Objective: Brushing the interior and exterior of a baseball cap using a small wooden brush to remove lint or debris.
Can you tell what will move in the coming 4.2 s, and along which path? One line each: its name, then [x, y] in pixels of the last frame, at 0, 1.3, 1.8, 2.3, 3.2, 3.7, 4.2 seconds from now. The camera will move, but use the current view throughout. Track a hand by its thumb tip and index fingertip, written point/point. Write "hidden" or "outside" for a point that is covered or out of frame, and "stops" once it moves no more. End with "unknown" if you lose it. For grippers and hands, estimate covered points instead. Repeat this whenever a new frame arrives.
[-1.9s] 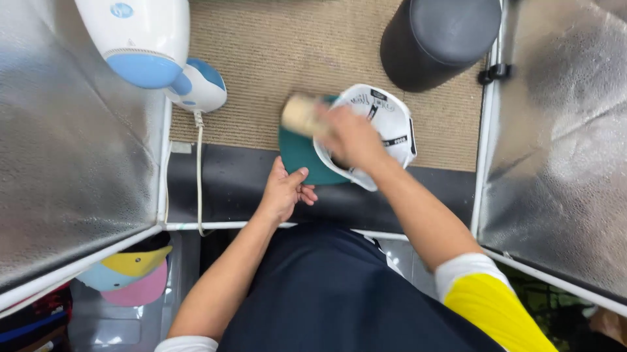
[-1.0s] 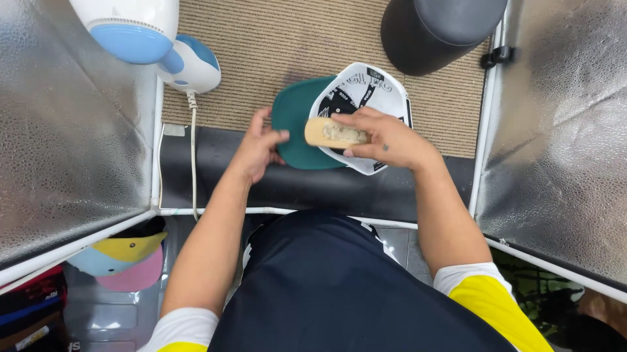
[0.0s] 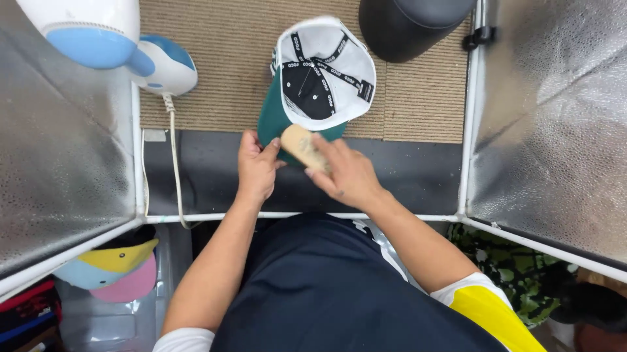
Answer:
white baseball cap with green brim: [317, 86] [283, 72] [320, 110] [324, 108] [317, 113] [339, 132] [417, 21]
small wooden brush: [307, 150] [348, 131] [368, 136] [316, 138] [411, 143] [430, 122] [430, 122]
left hand: [272, 139]/[266, 139] [263, 143]/[269, 134] [270, 149]/[256, 145] [292, 153]/[285, 148] [277, 156]/[274, 152] [290, 176]/[294, 156] outside
right hand: [311, 175]/[315, 138] [359, 138]/[354, 121] [352, 148]/[349, 133] [316, 154]/[324, 124] [422, 143]/[429, 145] [391, 100]/[382, 96] outside

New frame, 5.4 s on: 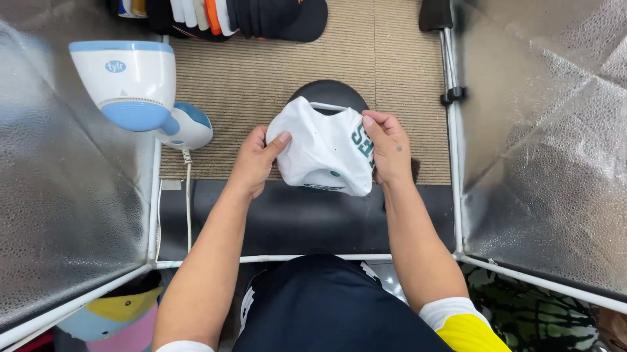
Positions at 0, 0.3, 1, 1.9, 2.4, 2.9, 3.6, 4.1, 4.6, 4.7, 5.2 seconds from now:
white baseball cap with green brim: [321, 149] [338, 131] [328, 133] [325, 136] [325, 133] [325, 140] [326, 126] [329, 129] [330, 134] [331, 139] [331, 142]
left hand: [288, 130]/[283, 135] [296, 106]/[287, 108] [280, 154]/[270, 147] [296, 186]/[290, 184] [294, 188]/[290, 187] [299, 193]/[296, 194] [266, 112]/[265, 108] [325, 77]/[327, 75] [320, 77]/[322, 82] [317, 80]/[319, 85] [309, 79]/[310, 88]
right hand: [365, 119]/[365, 112] [391, 93]/[389, 87] [340, 77]/[334, 78] [334, 76]/[336, 77] [371, 153]/[372, 142] [361, 167]/[366, 158] [386, 99]/[385, 92] [348, 68]/[340, 74] [357, 71]/[363, 79] [351, 78]/[353, 89] [352, 83]/[338, 92]

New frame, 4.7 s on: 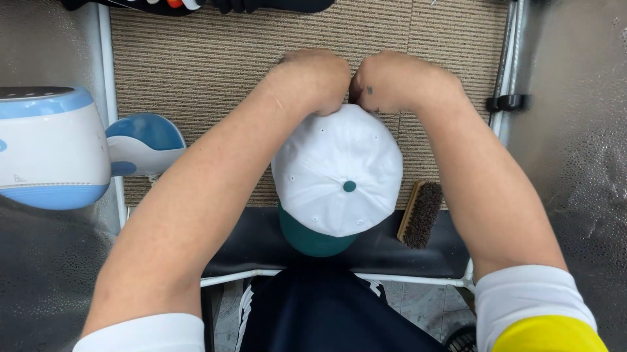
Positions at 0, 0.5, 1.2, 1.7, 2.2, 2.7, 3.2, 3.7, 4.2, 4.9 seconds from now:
white baseball cap with green brim: [336, 179] [336, 174] [332, 166] [334, 163] [335, 164] [341, 185] [333, 186] [332, 181] [331, 195] [327, 194]
small wooden brush: [419, 214] [419, 214] [419, 214] [419, 214] [419, 214] [409, 213] [401, 197] [323, 171] [394, 146] [371, 114]
left hand: [322, 95]/[325, 97] [310, 89]/[311, 97] [264, 142]/[279, 160] [268, 142]/[281, 162] [258, 178]/[265, 180] [352, 228]/[331, 209] [364, 225]/[342, 213] [360, 224]/[340, 208] [341, 233]/[295, 200] [355, 236]/[327, 211]
right hand: [371, 101]/[372, 115] [370, 101]/[349, 106] [398, 142]/[380, 142] [391, 143]/[375, 146] [406, 143]/[396, 157] [416, 183]/[421, 169] [395, 235]/[413, 184] [335, 188]/[326, 159] [408, 136]/[395, 130] [376, 128]/[388, 97]

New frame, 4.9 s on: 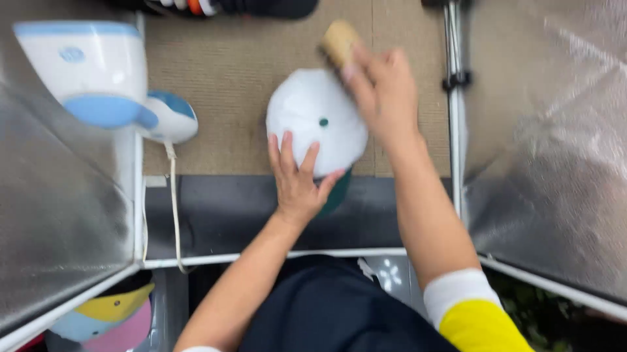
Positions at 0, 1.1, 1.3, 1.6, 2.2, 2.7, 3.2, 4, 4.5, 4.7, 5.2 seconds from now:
small wooden brush: [345, 53] [338, 124] [378, 133] [367, 157] [379, 139] [352, 94] [357, 103] [342, 74] [349, 101] [267, 98] [264, 143]
left hand: [343, 175]/[317, 142] [340, 173]/[318, 144] [342, 172]/[318, 141] [341, 169]/[318, 138] [342, 172]/[319, 142] [342, 170]/[319, 140] [334, 150]/[310, 115] [348, 90]/[340, 74] [354, 121]/[357, 99] [275, 95]/[265, 92] [269, 140]/[267, 144]
right hand: [351, 67]/[358, 48] [334, 148]/[340, 122] [380, 135]/[393, 118] [371, 149]/[373, 147] [385, 134]/[387, 129] [354, 100]/[361, 86] [336, 128]/[384, 99] [329, 149]/[325, 138] [325, 152]/[326, 142] [329, 151]/[329, 141] [348, 85]/[339, 69]

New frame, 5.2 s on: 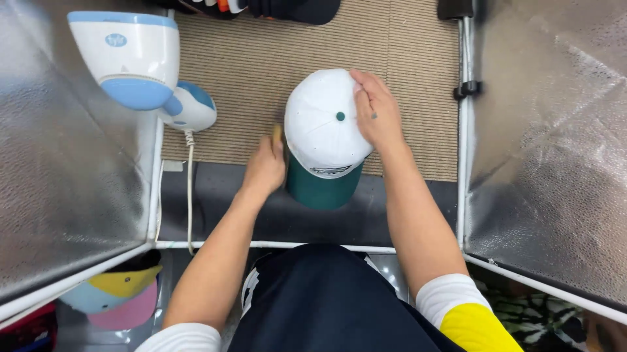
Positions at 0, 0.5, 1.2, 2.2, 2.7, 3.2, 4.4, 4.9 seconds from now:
small wooden brush: [277, 140] [269, 138] [276, 102] [302, 142] [296, 92] [273, 137] [311, 82] [359, 58]
left hand: [283, 138]/[279, 142] [277, 145]/[263, 134] [281, 113]/[275, 88] [314, 162]/[297, 139] [306, 106]/[293, 87] [279, 143]/[268, 138] [306, 173]/[297, 166] [304, 174]/[296, 166]
right hand: [361, 88]/[353, 73] [361, 88]/[352, 74] [364, 92]/[353, 78] [362, 90]/[354, 76] [361, 89]/[357, 76] [358, 90]/[352, 77] [316, 95]/[328, 99] [370, 54]/[370, 46]

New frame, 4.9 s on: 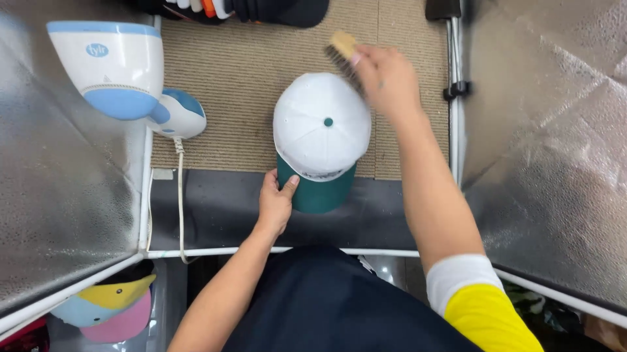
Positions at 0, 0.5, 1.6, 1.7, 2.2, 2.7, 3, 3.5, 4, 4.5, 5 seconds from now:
small wooden brush: [347, 59] [376, 114] [388, 165] [387, 172] [386, 167] [383, 140] [379, 153] [398, 121] [326, 150] [307, 161] [295, 184]
left hand: [295, 176]/[287, 169] [295, 172]/[286, 166] [284, 181]/[286, 181] [283, 181]/[285, 180] [284, 182]/[288, 181] [280, 180]/[283, 177] [283, 182]/[286, 181] [274, 182]/[263, 175] [346, 165]/[311, 129] [318, 172]/[289, 147] [300, 193]/[304, 176]
right hand: [356, 55]/[357, 47] [366, 93]/[362, 98] [393, 177]/[401, 160] [390, 187]/[400, 170] [382, 182]/[402, 157] [390, 142]/[396, 131] [387, 153]/[391, 145] [392, 130]/[417, 117] [372, 140]/[362, 135] [337, 97]/[332, 86] [340, 95]/[334, 85]

